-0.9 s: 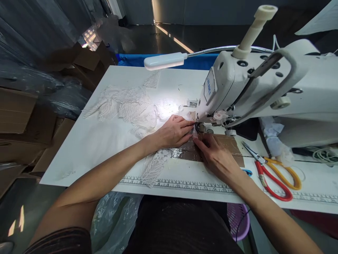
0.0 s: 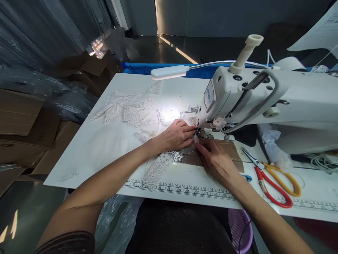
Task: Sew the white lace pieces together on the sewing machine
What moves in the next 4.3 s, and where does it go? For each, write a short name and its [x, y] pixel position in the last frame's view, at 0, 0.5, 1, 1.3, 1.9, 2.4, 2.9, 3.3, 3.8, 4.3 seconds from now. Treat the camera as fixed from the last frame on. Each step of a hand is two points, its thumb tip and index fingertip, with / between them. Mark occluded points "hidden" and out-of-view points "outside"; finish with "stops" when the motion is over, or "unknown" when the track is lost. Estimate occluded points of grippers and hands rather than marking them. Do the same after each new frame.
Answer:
left hand: [194, 140]/[198, 135] [194, 140]/[197, 135] [193, 142]/[195, 143] [195, 139]/[195, 138] [196, 138]/[196, 138] [195, 142]/[193, 141] [194, 163]/[176, 163] [198, 143]/[198, 142] [201, 148]/[197, 149] [195, 142]/[195, 142]
right hand: [202, 152]/[195, 145] [203, 152]/[195, 144] [204, 152]/[195, 143] [205, 150]/[196, 140] [214, 138]/[209, 136] [213, 142]/[208, 139] [212, 143]/[207, 140] [212, 143]/[206, 139] [211, 145]/[206, 141] [206, 145]/[198, 137]

